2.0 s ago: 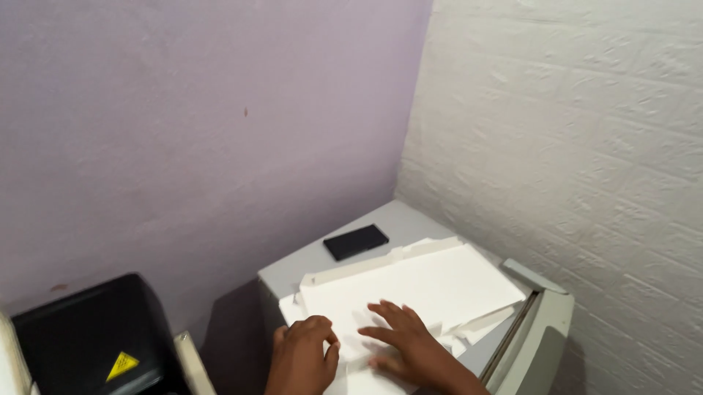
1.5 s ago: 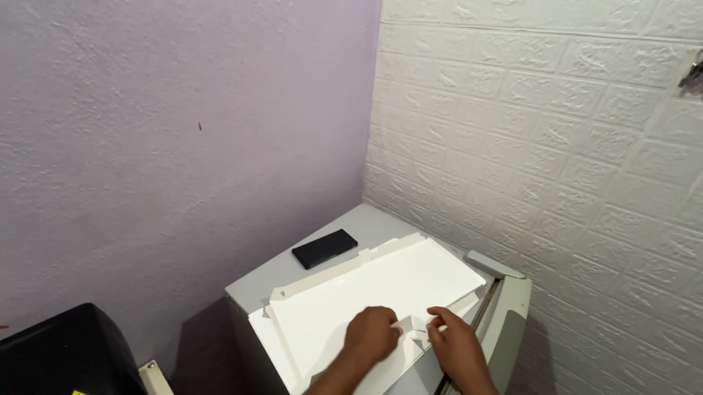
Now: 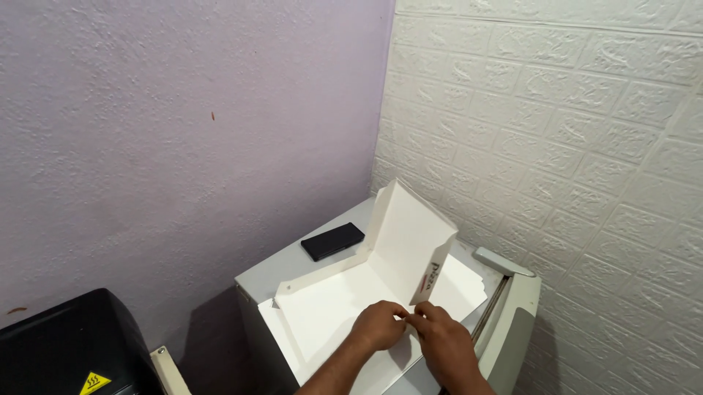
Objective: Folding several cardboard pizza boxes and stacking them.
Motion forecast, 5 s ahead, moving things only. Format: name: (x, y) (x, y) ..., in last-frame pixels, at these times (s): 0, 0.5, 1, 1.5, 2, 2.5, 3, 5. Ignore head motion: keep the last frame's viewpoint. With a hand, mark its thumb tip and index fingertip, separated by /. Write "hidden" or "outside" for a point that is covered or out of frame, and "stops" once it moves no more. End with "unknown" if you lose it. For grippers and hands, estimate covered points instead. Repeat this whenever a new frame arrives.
white cardboard pizza box: (373, 280) (384, 291) (379, 286) (387, 284) (379, 288) (373, 278) (373, 287) (350, 283)
left hand: (407, 326)/(406, 323) (359, 281)/(348, 263) (331, 283)/(335, 274) (339, 284)/(338, 287) (338, 281)/(338, 285) (328, 284)/(340, 263) (324, 283)/(334, 261) outside/(240, 387)
right hand: (415, 328)/(408, 317) (446, 307)/(452, 301) (344, 282)/(341, 273) (357, 254)/(352, 253) (350, 271)/(350, 272) (365, 264)/(370, 244) (411, 282)/(416, 288) (375, 289)/(368, 301)

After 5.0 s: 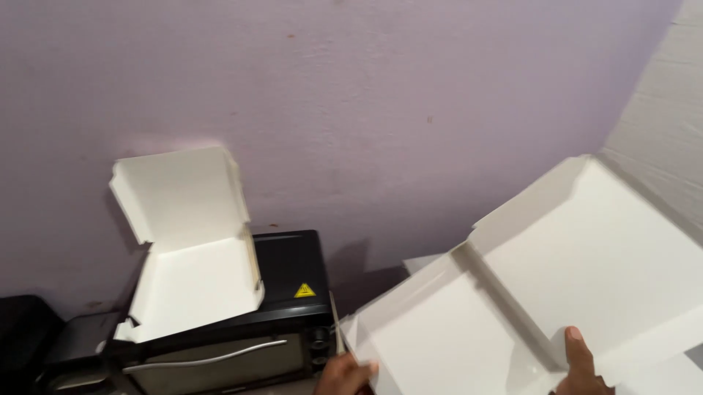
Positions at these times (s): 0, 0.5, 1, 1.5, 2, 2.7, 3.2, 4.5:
white cardboard pizza box: (516, 307) (247, 256) (235, 261) (235, 257) (225, 247) (218, 239) stops
right hand: (545, 326)/(529, 336) (252, 231)/(264, 238) (209, 324)/(209, 294) (199, 327)/(171, 323) (146, 352)/(159, 303) (280, 254)/(294, 242) (444, 286)/(445, 278) outside

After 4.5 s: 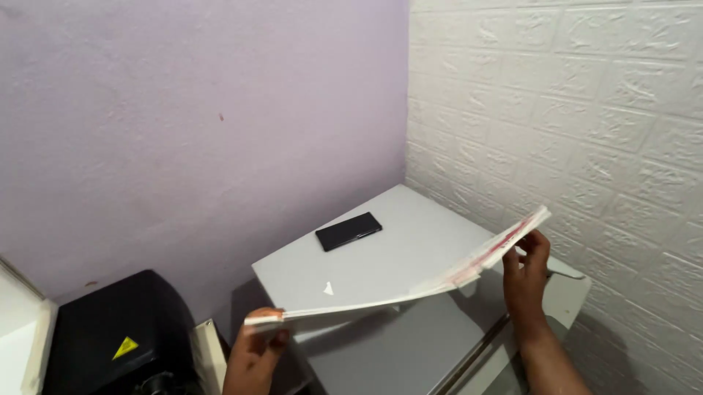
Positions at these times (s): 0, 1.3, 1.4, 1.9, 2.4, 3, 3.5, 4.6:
stack of flat pizza box blanks: (412, 294) (382, 263) (379, 275) (373, 295) (365, 288) (264, 255) stops
flat printed pizza box blank: hidden hidden hidden (379, 296) (378, 293) (357, 291) (341, 294) (290, 324)
left hand: (281, 332)/(281, 317) (281, 304)/(278, 299) (287, 316)/(279, 311) (321, 317)/(299, 289) (390, 300)/(378, 278) (390, 309)/(379, 282) (335, 337)/(328, 302) (252, 338)/(261, 306)
right hand: (501, 244)/(515, 229) (506, 253)/(519, 233) (507, 252)/(517, 239) (475, 265)/(493, 267) (483, 258)/(495, 257) (395, 248)/(393, 256) (347, 275)/(374, 260) (486, 322)/(533, 310)

